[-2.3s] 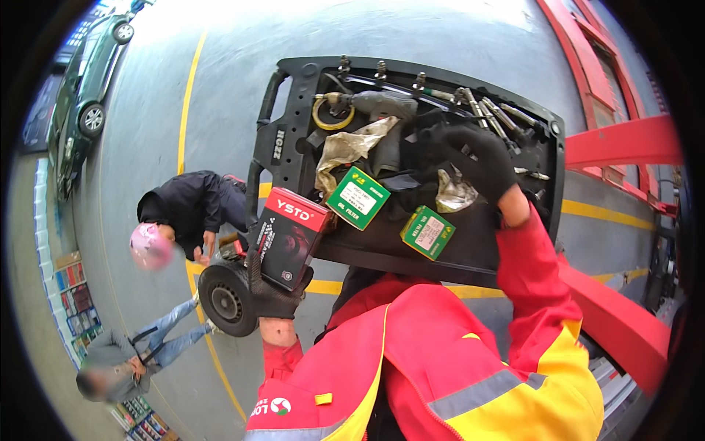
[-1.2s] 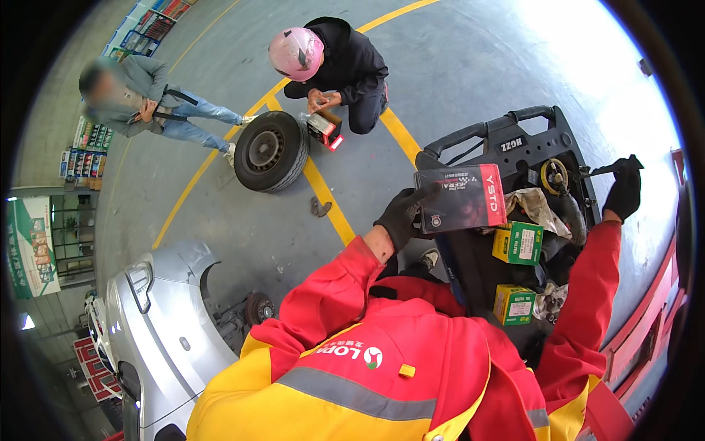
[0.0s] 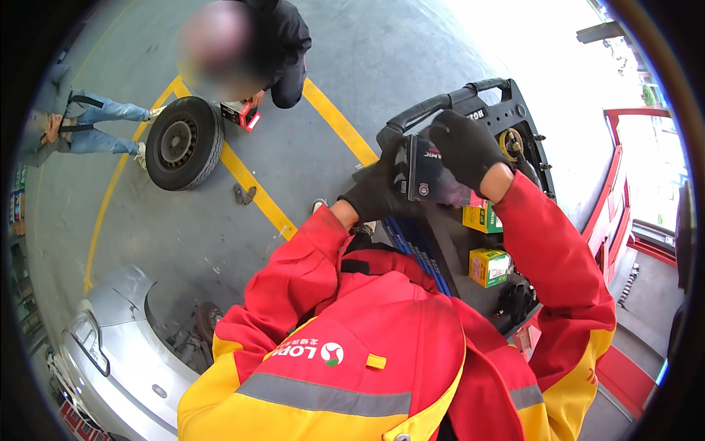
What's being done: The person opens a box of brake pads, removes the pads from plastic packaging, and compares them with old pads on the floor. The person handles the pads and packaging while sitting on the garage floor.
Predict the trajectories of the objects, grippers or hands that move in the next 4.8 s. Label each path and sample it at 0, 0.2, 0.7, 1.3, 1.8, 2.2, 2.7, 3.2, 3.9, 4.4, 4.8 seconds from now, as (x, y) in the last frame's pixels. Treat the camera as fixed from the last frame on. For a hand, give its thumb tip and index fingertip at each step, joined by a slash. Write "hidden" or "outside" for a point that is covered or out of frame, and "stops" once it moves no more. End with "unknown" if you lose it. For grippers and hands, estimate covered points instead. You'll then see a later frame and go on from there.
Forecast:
black and red YSTD brake pad box: (438, 173) (437, 173) (445, 167) (457, 174) (456, 174) (455, 175) (430, 162) (443, 156) (426, 165) (413, 170) (407, 164)
left hand: (424, 211)/(403, 133) (420, 196)/(408, 131) (425, 198)/(415, 139) (435, 207)/(450, 141) (429, 198)/(451, 147) (430, 196)/(449, 146) (406, 137)/(398, 98) (419, 170)/(411, 118) (393, 209)/(389, 126) (398, 212)/(399, 150) (399, 212)/(402, 155)
right hand: (434, 147)/(434, 142) (429, 159)/(432, 146) (436, 199)/(433, 184) (498, 162)/(499, 162) (489, 169)/(488, 166) (476, 203)/(478, 200) (502, 184)/(488, 182) (511, 173)/(495, 166) (483, 205)/(473, 204) (423, 201)/(425, 191) (405, 194)/(407, 186)

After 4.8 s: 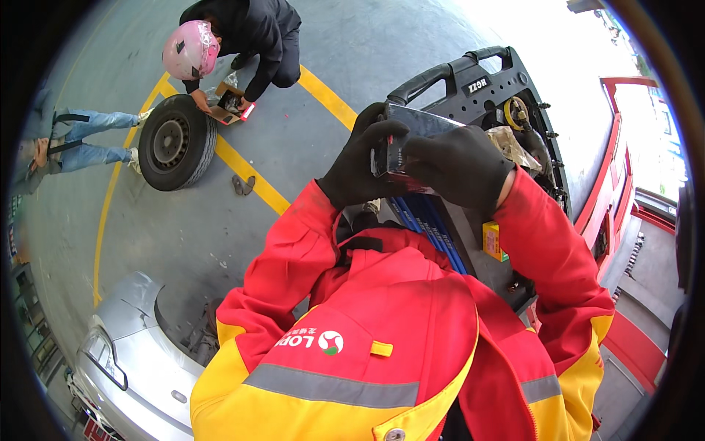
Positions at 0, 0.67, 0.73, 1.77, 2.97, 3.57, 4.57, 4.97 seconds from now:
black and red YSTD brake pad box: (413, 138) (414, 135) (415, 135) (428, 147) (429, 144) (429, 136) (416, 132) (409, 133)
left hand: (408, 189)/(407, 128) (405, 187)/(408, 128) (406, 186)/(409, 128) (398, 180)/(409, 116) (400, 175)/(412, 116) (416, 173)/(441, 115) (392, 151)/(398, 141) (383, 163)/(397, 152)
right hand: (415, 170)/(416, 161) (408, 173)/(409, 158) (409, 173)/(410, 158) (472, 176)/(472, 172) (457, 173)/(457, 166) (445, 166)/(448, 157) (435, 146)/(444, 123) (429, 144)/(437, 124)

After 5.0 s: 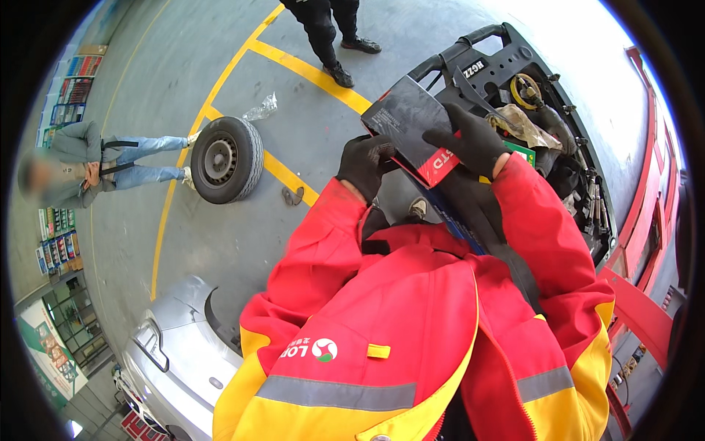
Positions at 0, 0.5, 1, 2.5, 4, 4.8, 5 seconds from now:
black and red YSTD brake pad box: (411, 129) (407, 131) (411, 135) (401, 134) (445, 118) (481, 122) (479, 117)
left hand: (392, 162)/(403, 149) (372, 164)/(382, 159) (427, 202)/(427, 186) (361, 157)/(376, 139) (394, 139)/(398, 148) (356, 110)/(349, 104) (491, 166)/(464, 113)
right hand: (428, 137)/(439, 116) (431, 132)/(436, 110) (433, 138)/(439, 115) (416, 171)/(423, 125) (467, 111)/(458, 110) (527, 116)/(518, 109) (498, 123)/(488, 113)

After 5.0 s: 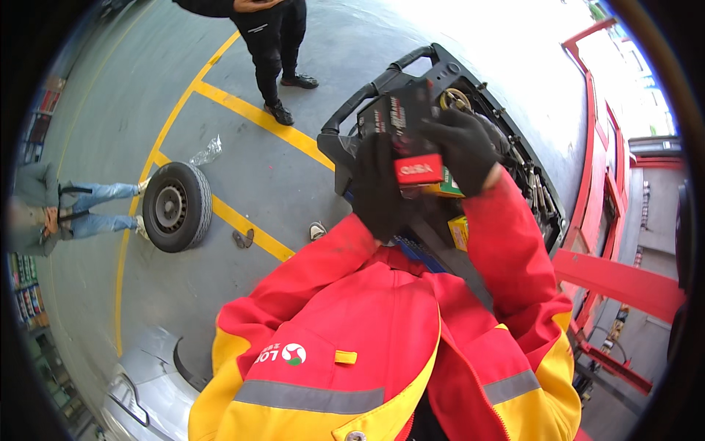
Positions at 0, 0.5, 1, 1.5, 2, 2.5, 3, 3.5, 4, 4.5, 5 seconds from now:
black and red YSTD brake pad box: (408, 135) (375, 113) (375, 128) (357, 125) (409, 135) (353, 128) (375, 132) (357, 111) (357, 111) hidden hidden
clear plastic box wrap: (328, 151) (329, 144) (331, 134) (332, 137) (389, 147) hidden hidden hidden (301, 159) hidden hidden
black and red cardboard insert: hidden hidden (405, 131) (390, 145) (432, 162) (430, 174) (430, 174) (430, 174) (430, 174) hidden hidden
plastic-wrapped new brake pads: hidden hidden hidden hidden (434, 140) (407, 150) (403, 143) (367, 150) (225, 281) (230, 280) (209, 258)
left hand: (425, 178)/(393, 133) (358, 131)/(338, 110) (306, 93)/(303, 85) (304, 97)/(316, 103) (352, 105)/(356, 106) (381, 155)/(351, 117) (363, 147)/(353, 136) (302, 197)/(284, 142) (189, 293)/(204, 273) (211, 282)/(218, 273) (192, 267)/(196, 257)
right hand: (427, 137)/(416, 129) (385, 121)/(378, 105) (414, 171)/(409, 158) (376, 147)/(381, 129) (464, 188)/(456, 173) (407, 161)/(401, 127) (420, 158)/(426, 131) (378, 189)/(409, 144) (289, 266)/(287, 255) (256, 237)/(253, 229) (240, 240)/(239, 227)

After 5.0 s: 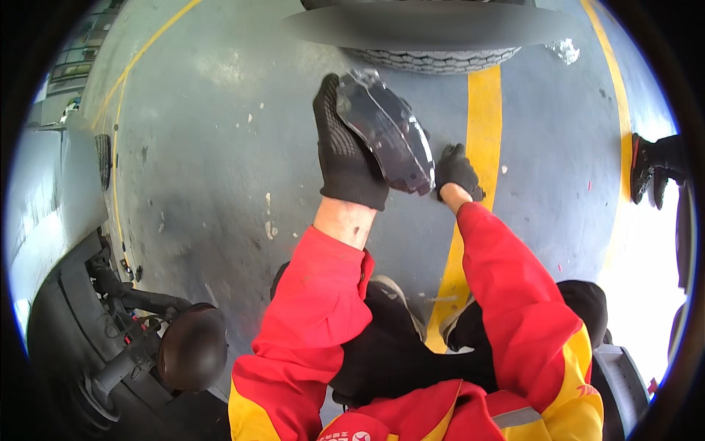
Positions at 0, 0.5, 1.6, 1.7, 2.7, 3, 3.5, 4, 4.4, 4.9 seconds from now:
plastic-wrapped new brake pads: (386, 130) (383, 115) (390, 115) (391, 117) (371, 109) (362, 105) (371, 109) (372, 109) (383, 116) (388, 120)
worn brake pad with metal clip: (443, 167) (440, 164) (367, 93) (367, 94) (383, 100) (376, 95) (393, 103) (402, 100) (409, 92) (409, 85)
left hand: (323, 85)/(372, 83) (311, 78)/(351, 79) (334, 69)/(363, 55) (333, 69)/(363, 56) (326, 60)/(390, 46) (312, 62)/(373, 47) (320, 60)/(382, 48) (325, 57)/(386, 48) (335, 52)/(392, 45) (342, 59)/(381, 45)
right hand: (435, 164)/(458, 151) (432, 146)/(447, 141) (394, 110)/(402, 57) (394, 110)/(403, 57) (411, 69)/(408, 61) (410, 70)/(397, 72) (408, 96)/(409, 69) (412, 93)/(409, 63) (409, 96)/(422, 57) (397, 101)/(430, 86)

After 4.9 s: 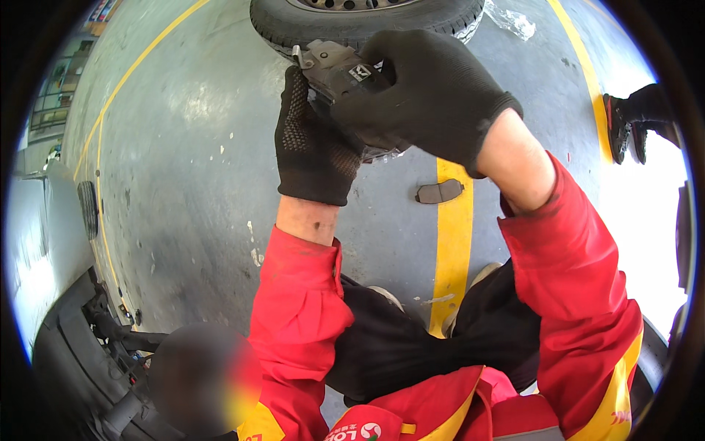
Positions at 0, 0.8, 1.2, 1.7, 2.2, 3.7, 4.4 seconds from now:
plastic-wrapped new brake pads: (350, 127) (335, 113) (342, 108) (344, 122) (360, 124) (320, 85) (302, 91)
worn brake pad with metal clip: (347, 82) (367, 78) (373, 75) (359, 87) (343, 105) (371, 95) (383, 96)
left hand: (294, 73)/(331, 54) (254, 84)/(327, 42) (257, 80)/(331, 41) (295, 71)/(334, 52) (278, 74)/(339, 52) (311, 78)/(333, 56) (381, 113)/(275, 58)
right hand: (345, 101)/(378, 83) (399, 95)/(353, 80) (394, 93)/(360, 77) (352, 102)/(388, 87) (353, 85)/(367, 78) (388, 83)/(379, 64) (405, 87)/(379, 58)

